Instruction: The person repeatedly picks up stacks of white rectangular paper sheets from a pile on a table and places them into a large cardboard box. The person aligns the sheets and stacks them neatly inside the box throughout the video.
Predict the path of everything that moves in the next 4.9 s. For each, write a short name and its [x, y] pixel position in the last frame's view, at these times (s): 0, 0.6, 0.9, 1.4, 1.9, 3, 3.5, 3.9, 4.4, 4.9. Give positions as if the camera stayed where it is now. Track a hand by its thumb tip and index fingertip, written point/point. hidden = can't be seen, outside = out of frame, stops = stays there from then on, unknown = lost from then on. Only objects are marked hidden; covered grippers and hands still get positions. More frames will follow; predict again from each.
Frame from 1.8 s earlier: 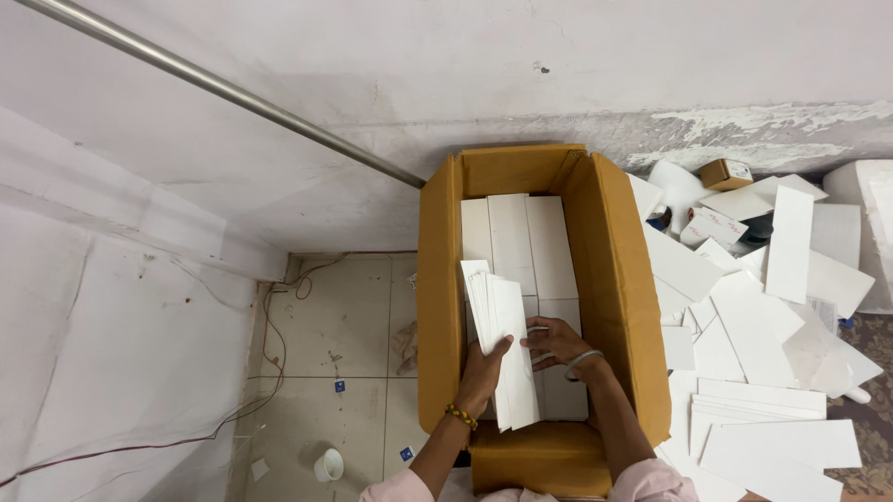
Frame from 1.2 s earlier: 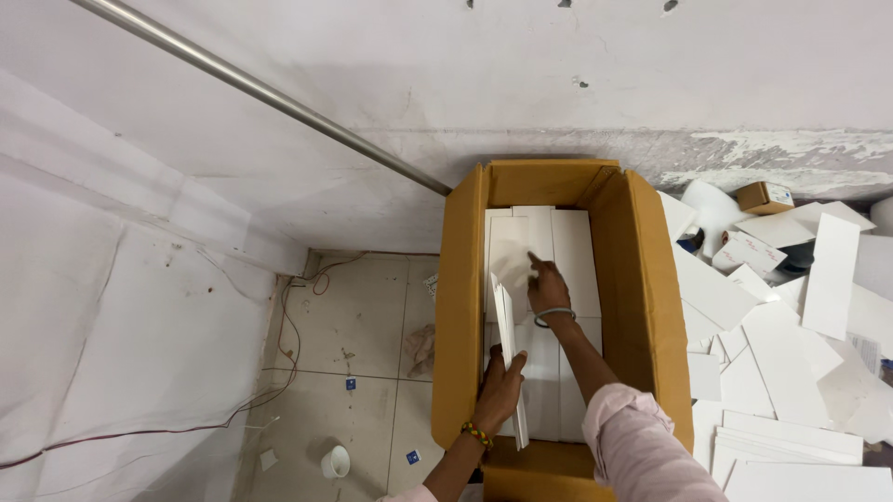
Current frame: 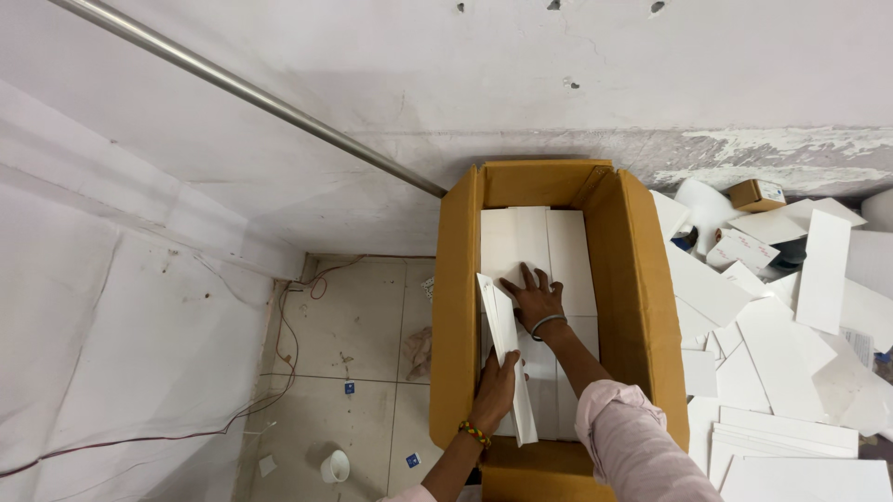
white rectangular sheet: hidden hidden hidden hidden [524, 370] [531, 272] [535, 265] stops
left hand: [514, 352]/[518, 357] [513, 353]/[511, 362] [514, 353]/[513, 359] [514, 355]/[516, 364] [521, 360]/[509, 359] [520, 354]/[516, 357] [518, 352]/[515, 357] [518, 355]/[522, 365] [518, 359]/[515, 358] [530, 362]/[525, 356]
right hand: [518, 312]/[503, 279] [517, 320]/[513, 294] [518, 320]/[514, 293] [521, 315]/[512, 289] [525, 352]/[526, 340] [512, 320]/[536, 284] [511, 315]/[537, 279] [517, 312]/[537, 277] [532, 326]/[532, 327] [538, 344]/[537, 341]

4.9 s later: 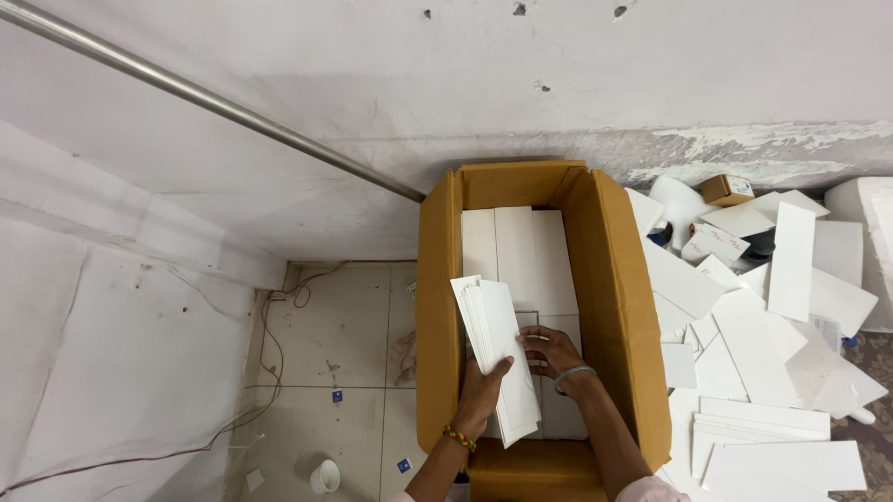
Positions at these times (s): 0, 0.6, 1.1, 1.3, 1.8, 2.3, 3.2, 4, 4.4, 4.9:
stack of white sheets: [493, 357] [488, 353] [491, 355] [492, 354] [491, 357] [488, 354] [489, 356] [477, 348] stops
white rectangular sheet: [509, 354] [537, 274] [547, 264] [548, 260] [546, 260] [556, 323] [560, 380] stops
white rectangular sheet: hidden hidden hidden hidden hidden hidden hidden [529, 351] [519, 353] [517, 369]
left hand: [510, 359]/[506, 353] [501, 353]/[496, 353] [503, 356]/[498, 357] [503, 356]/[498, 358] [503, 357]/[498, 355] [501, 355]/[497, 354] [497, 359]/[493, 357] [497, 356]/[490, 346] [498, 355]/[485, 339] [497, 355]/[491, 350]
right hand: [518, 340]/[518, 337] [560, 279]/[566, 250] [527, 316]/[539, 284] [528, 303]/[540, 274] [531, 300]/[538, 277] [537, 375]/[556, 324] [538, 369]/[548, 332] [546, 344]/[548, 331] [527, 370]/[524, 338] [520, 382]/[520, 347]

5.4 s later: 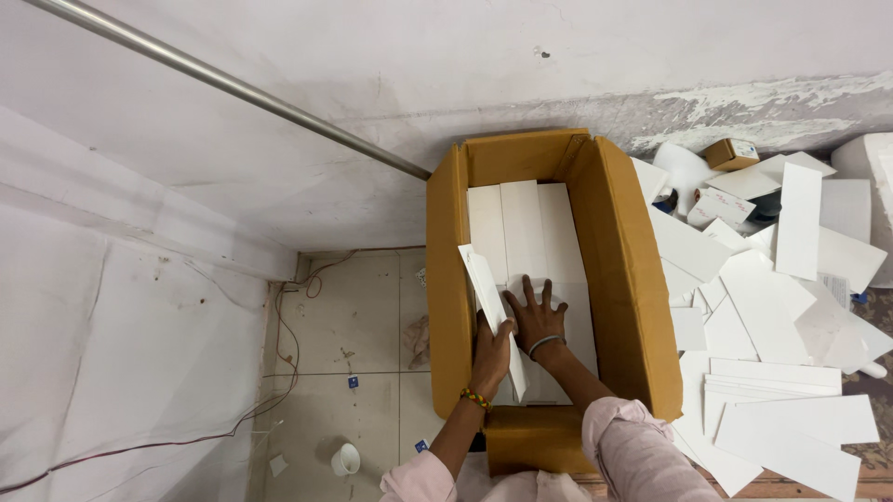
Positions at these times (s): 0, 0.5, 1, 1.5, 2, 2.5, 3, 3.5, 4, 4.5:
white rectangular sheet: hidden hidden hidden [532, 312] [504, 346] [497, 341] hidden hidden hidden hidden
white rectangular sheet: hidden hidden hidden hidden hidden hidden [524, 305] [544, 253] [553, 230] [554, 226]
left hand: [508, 318]/[499, 312] [498, 315]/[503, 323] [508, 323]/[507, 326] [505, 315]/[494, 300] [507, 311]/[501, 315] [499, 316]/[503, 325] [508, 314]/[505, 333] [503, 312]/[501, 313] [505, 309]/[510, 321] [502, 314]/[505, 326]
right hand: [515, 332]/[508, 290] [528, 341]/[518, 293] [539, 302]/[535, 289] [549, 303]/[546, 300] [518, 352]/[521, 339] [531, 357]/[535, 353] [537, 303]/[536, 300] [518, 297]/[533, 268] [543, 281]/[546, 249] [538, 267]/[547, 241]

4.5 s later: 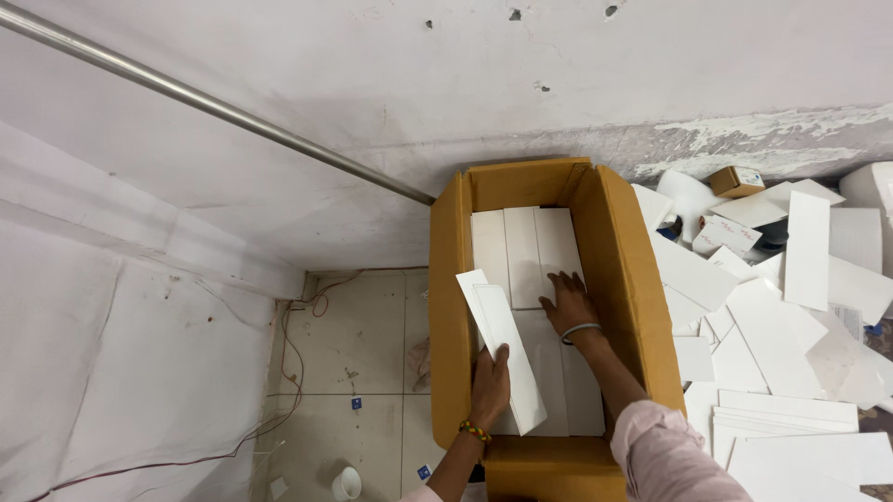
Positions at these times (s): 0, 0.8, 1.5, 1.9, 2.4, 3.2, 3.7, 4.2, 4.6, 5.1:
stack of white sheets: [502, 349] [501, 350] [502, 348] [502, 349] [493, 349] [496, 346] [504, 345] [502, 343] [504, 345] [520, 364]
white rectangular sheet: hidden hidden hidden hidden [527, 356] [492, 266] stops
white rectangular sheet: hidden hidden hidden hidden hidden hidden [520, 363] [559, 357] [567, 372] [570, 373]
left hand: [504, 346]/[507, 358] [511, 344]/[505, 341] [511, 343]/[499, 335] [503, 344]/[502, 341] [510, 343]/[507, 340] [500, 343]/[507, 343] [519, 357]/[518, 354] [508, 348]/[504, 366] [509, 349]/[496, 372] [521, 376]/[510, 355]
right hand: [541, 298]/[552, 272] [555, 269]/[557, 261] [528, 303]/[527, 271] [537, 300]/[531, 271] [533, 343]/[532, 337] [505, 315]/[501, 288] [526, 337]/[523, 323] [567, 350]/[580, 319] [543, 389]/[554, 352] [565, 385]/[557, 345]

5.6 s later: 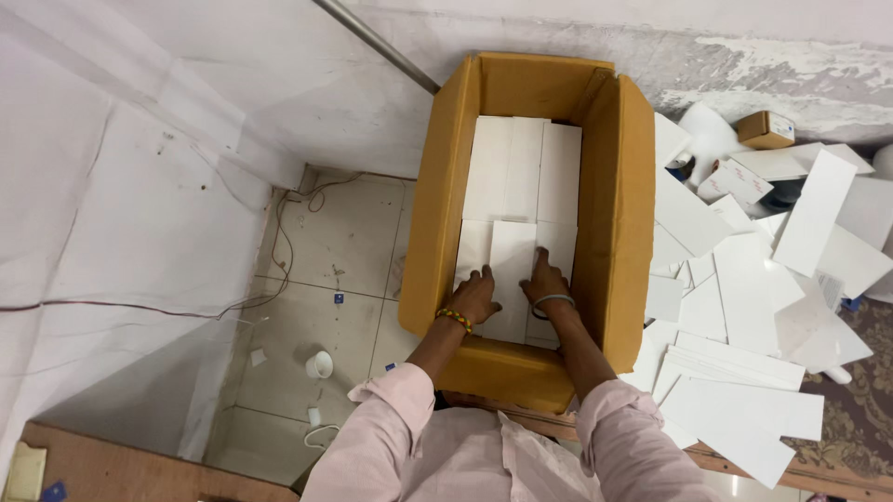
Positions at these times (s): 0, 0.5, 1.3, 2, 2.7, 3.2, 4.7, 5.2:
thick stack of white sheets: [731, 400] [731, 400] [731, 400] [735, 424] [778, 379] [751, 327] [777, 396] [672, 403]
left hand: [499, 309]/[486, 275] [500, 320]/[492, 294] [705, 373]/[714, 354] [755, 435]/[786, 379] [791, 421]/[790, 398] [743, 404]/[725, 371] outside/[791, 426] [679, 439]/[708, 391]
right hand: [521, 283]/[542, 245] [531, 301]/[539, 262] [729, 447]/[738, 444] [783, 451]/[772, 459] [786, 391]/[793, 403] [751, 338]/[818, 320] [773, 465]/[815, 410] [682, 459]/[734, 401]

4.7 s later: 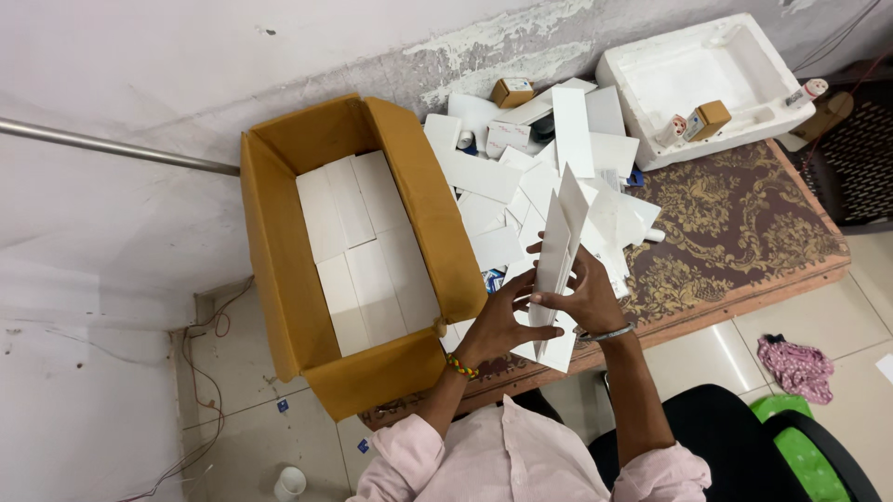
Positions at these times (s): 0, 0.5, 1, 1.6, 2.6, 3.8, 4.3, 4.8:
thick stack of white sheets: [558, 261] [526, 309] [527, 318] [419, 333] [295, 334] [308, 291] [313, 292] [316, 296]
white rectangular sheet: hidden hidden hidden [303, 356] [280, 212] [249, 160] stops
white rectangular sheet: hidden hidden hidden hidden [312, 331] [329, 289] [355, 232] [329, 212]
left hand: [562, 336]/[547, 271] [524, 336]/[521, 287] [520, 352]/[520, 298] [422, 366]/[432, 356] [313, 355]/[310, 350] [314, 298]/[326, 296] [321, 298]/[334, 298] [321, 303]/[333, 306]
right hand: [531, 301]/[541, 248] [503, 343]/[519, 279] [510, 346]/[535, 290] [429, 344]/[460, 307] [339, 267]/[352, 238] [357, 238]/[367, 238] [355, 218]/[363, 206] [326, 249]/[333, 219]

